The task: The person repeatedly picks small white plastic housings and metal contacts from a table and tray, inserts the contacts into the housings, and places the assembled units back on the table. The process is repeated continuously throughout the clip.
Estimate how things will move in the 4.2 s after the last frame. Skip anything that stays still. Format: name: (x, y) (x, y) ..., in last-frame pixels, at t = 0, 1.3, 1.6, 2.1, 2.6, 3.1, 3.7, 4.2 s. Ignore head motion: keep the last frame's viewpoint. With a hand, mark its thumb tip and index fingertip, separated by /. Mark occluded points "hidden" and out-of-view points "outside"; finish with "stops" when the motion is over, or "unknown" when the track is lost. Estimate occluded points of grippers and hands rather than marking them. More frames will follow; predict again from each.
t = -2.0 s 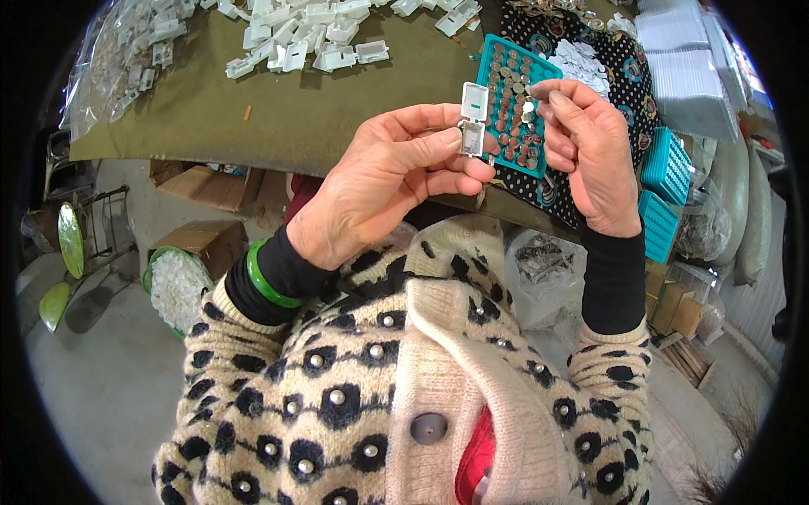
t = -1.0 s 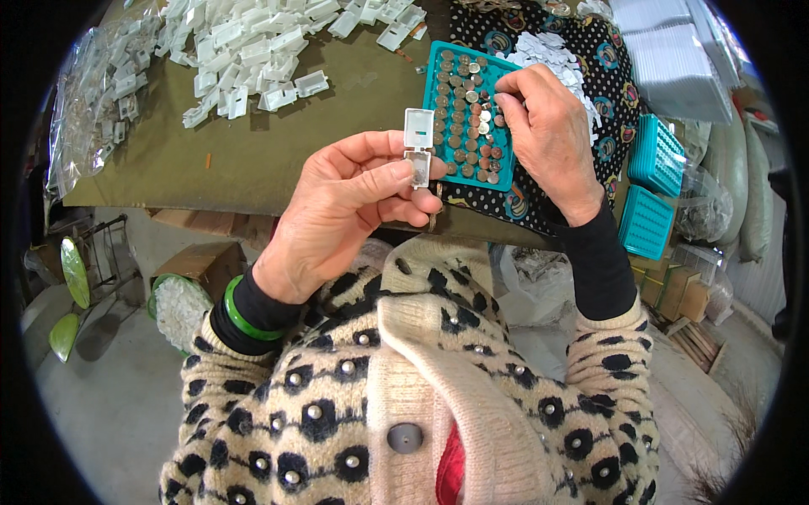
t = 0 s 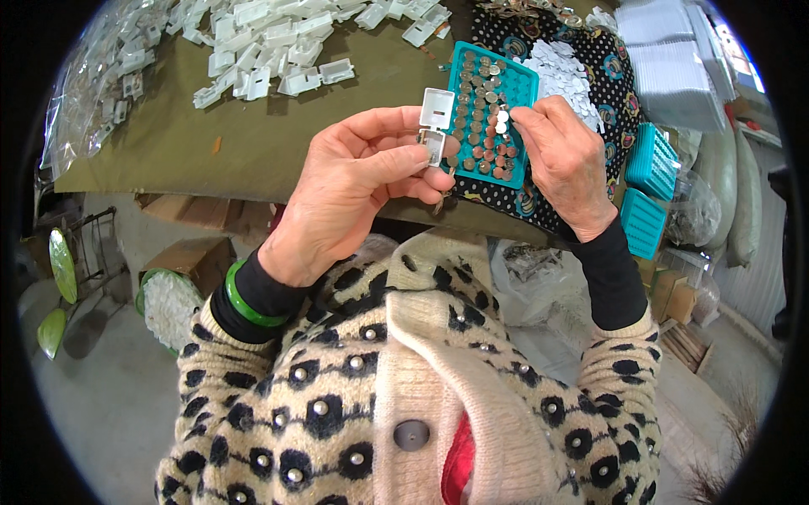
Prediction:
white hinged plastic housing: (434, 128) (452, 133) (446, 133) (440, 122) (415, 137) (425, 122) (432, 117) (431, 126)
silver button cell battery: hidden hidden hidden hidden hidden (507, 122) (485, 129) (436, 142)
left hand: (422, 145)/(435, 114) (442, 165)/(446, 129) (438, 165)/(443, 129) (436, 160)/(437, 134) (413, 146)/(403, 141) (403, 127)/(423, 113) (406, 136)/(424, 106) (403, 143)/(421, 119)
right hand: (524, 126)/(520, 116) (480, 153)/(475, 137) (480, 152)/(484, 140) (436, 172)/(437, 142) (518, 114)/(517, 96) (517, 128)/(515, 116) (494, 136)/(494, 124) (445, 149)/(446, 132)

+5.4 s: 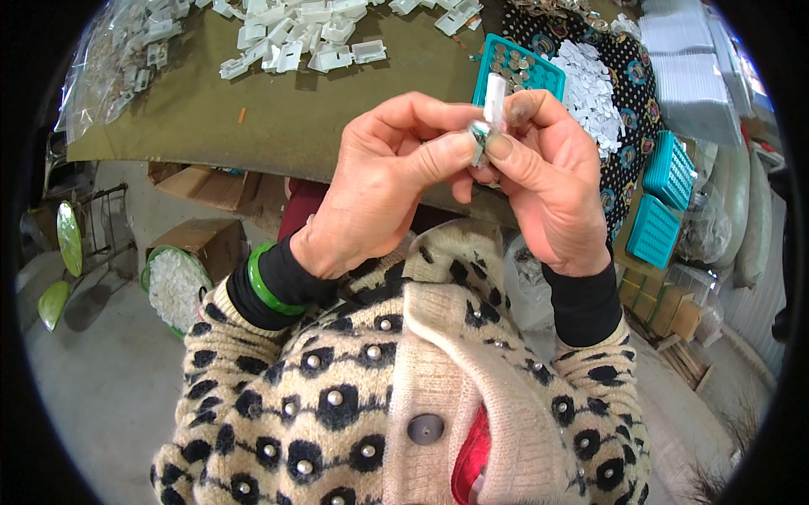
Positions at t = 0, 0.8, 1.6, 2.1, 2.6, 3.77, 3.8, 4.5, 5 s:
white hinged plastic housing: (488, 120) (470, 131) (464, 144) (465, 128) (443, 116) (463, 159) (462, 162) (457, 148) (450, 154)
left hand: (464, 137)/(472, 120) (443, 128)/(461, 116) (442, 127)/(444, 145) (438, 122)/(452, 108) (414, 110)/(437, 85) (451, 145)/(458, 138) (452, 146)/(458, 138) (447, 133)/(459, 124) (449, 129)/(461, 125)
right hand: (495, 140)/(502, 116) (493, 121)/(493, 106) (435, 149)/(455, 110) (547, 162)/(562, 128) (565, 147)/(572, 145) (487, 160)/(490, 153) (489, 161)/(492, 154) (491, 150)/(493, 144) outside

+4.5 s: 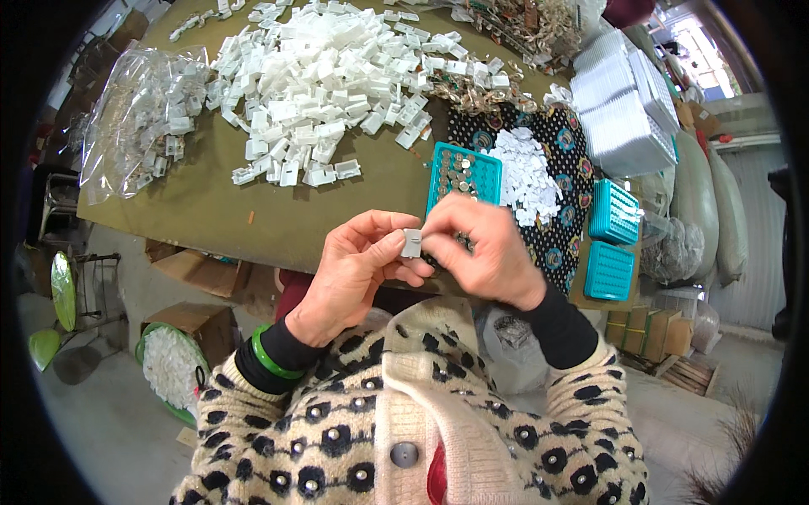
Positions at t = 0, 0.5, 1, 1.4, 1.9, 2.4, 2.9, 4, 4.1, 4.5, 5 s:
white hinged plastic housing: (411, 244) (406, 249) (402, 250) (388, 243) (369, 233) (353, 225) (374, 257) (316, 241) (319, 241) (309, 228) (350, 212)
white hinged plastic housing: (346, 169) (346, 169) (346, 169) (346, 169) (346, 169) (346, 169) (346, 169) (346, 169) (353, 172) (381, 186) (386, 187)
small circuit board with coiled wire: hidden hidden (476, 71) (469, 71) (452, 100) (403, 211) (408, 219) (345, 187) (339, 178) (382, 165) (410, 186)
left hand: (401, 233)/(411, 223) (403, 230)/(413, 224) (402, 232)/(410, 224) (405, 235)/(412, 227) (370, 198)/(387, 183) (390, 224)/(394, 207) (387, 216)/(394, 227) (322, 199)/(330, 200) (324, 201)/(329, 201) (344, 218)/(333, 196) (385, 208)/(381, 182)
right hand: (437, 241)/(438, 237) (464, 84)/(466, 83) (487, 49)/(492, 57) (503, 36)/(495, 48) (481, 98)/(471, 99) (440, 198)/(432, 191) (424, 229)/(422, 220) (365, 188)/(360, 180) (357, 183)/(349, 171) (398, 165)/(396, 162) (425, 191)/(423, 184)

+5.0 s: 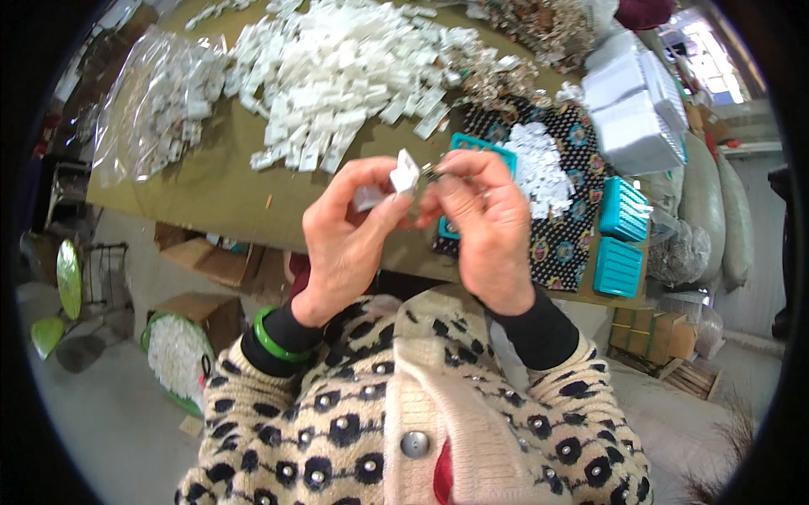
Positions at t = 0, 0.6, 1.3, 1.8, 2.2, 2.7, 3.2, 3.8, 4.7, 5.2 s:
white hinged plastic housing: (368, 198) (391, 202) (388, 206) (372, 212) (369, 213) (371, 213) (372, 212) (381, 232) (386, 232) (398, 230)
white hinged plastic housing: (404, 174) (431, 182) (420, 190) (410, 193) (406, 191) (406, 197) (409, 191) (427, 206) (423, 215) (436, 221)
small circuit board with coiled wire: (429, 174) (455, 191) (438, 213) (438, 215) (430, 211) (426, 218) (434, 223) hidden hidden (428, 230)
left hand: (403, 195)/(399, 170) (421, 204)/(421, 175) (428, 209)/(420, 191) (413, 202)/(411, 195) (404, 195)/(405, 189) (402, 194)/(411, 197) (407, 193)/(411, 178) (424, 220)/(420, 209) (420, 226)/(425, 211) (431, 235)/(435, 215)
right hand: (443, 180)/(441, 172) (466, 196)/(461, 187) (450, 218)/(447, 208) (442, 213)/(447, 210) (438, 211)/(442, 210) (433, 215)/(437, 206) (436, 214)/(435, 207) (435, 226)/(429, 209) (492, 174)/(491, 170) (503, 183)/(501, 175)

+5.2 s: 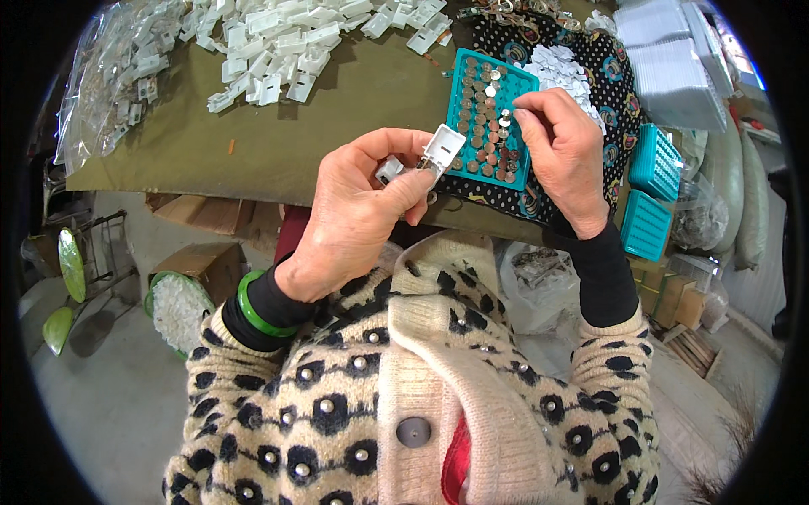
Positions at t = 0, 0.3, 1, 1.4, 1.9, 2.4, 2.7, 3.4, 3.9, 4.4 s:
white hinged plastic housing: (389, 168) (396, 159) (387, 151) (395, 153) (391, 161) (390, 165) (384, 157) (390, 154) (384, 161) (377, 163)
white hinged plastic housing: (437, 155) (444, 145) (436, 139) (439, 135) (445, 135) (446, 143) (433, 146) (452, 128) (448, 132) (449, 139)
small circuit board with coiled wire: (427, 167) (438, 158) (428, 146) (435, 148) (438, 150) (436, 157) (432, 201) (451, 197) (429, 208) (417, 217)
silver button cell battery: hidden (504, 120) (481, 137) (470, 149) (448, 158) hidden hidden hidden hidden hidden
silver button cell battery: hidden hidden hidden hidden hidden hidden hidden (511, 147) (459, 141) hidden
left hand: (432, 173)/(437, 148) (438, 164)/(441, 142) (429, 157)/(438, 140) (433, 156)/(442, 132) (440, 164)/(444, 132) (444, 168)/(442, 143) (432, 159)/(425, 144) (430, 144)/(450, 120) (426, 154)/(439, 129) (426, 164)/(431, 138)
right hand: (523, 113)/(521, 104) (517, 123)/(510, 110) (490, 142)/(491, 135) (478, 153)/(482, 144) (467, 159)/(456, 147) (469, 165)/(459, 155) (527, 153)/(523, 137) (517, 152)/(518, 141) (465, 141)/(474, 129) (458, 154)/(462, 136)

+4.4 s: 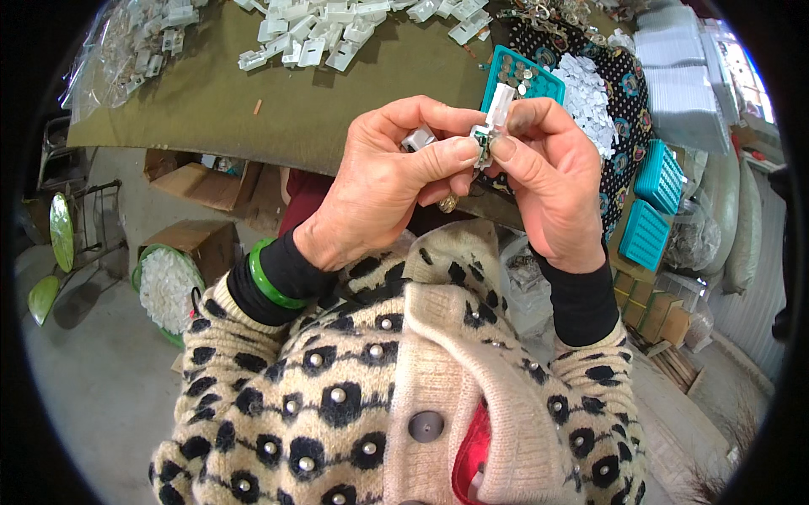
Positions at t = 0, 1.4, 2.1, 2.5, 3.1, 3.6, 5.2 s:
white hinged plastic housing: (418, 139) (424, 150) (429, 149) (435, 152) (421, 144) hidden hidden
white hinged plastic housing: (492, 125) (497, 128) (505, 143) (500, 156) (480, 144) (495, 169) (458, 127)
small circuit board with coiled wire: (453, 196) (472, 191) (471, 208) (471, 214) (460, 200) (455, 197) (434, 174)
left hand: (469, 145)/(473, 123) (474, 148)/(483, 131) (476, 147)/(492, 132) (481, 161)/(487, 148) (457, 134)/(467, 129) (470, 145)/(469, 169) (431, 119)/(424, 145)
right hand: (500, 139)/(504, 124) (484, 129)/(506, 104) (525, 126)/(525, 102) (517, 140)/(524, 126) (461, 164)/(471, 130) (469, 169)/(496, 147) (469, 131)/(441, 114)

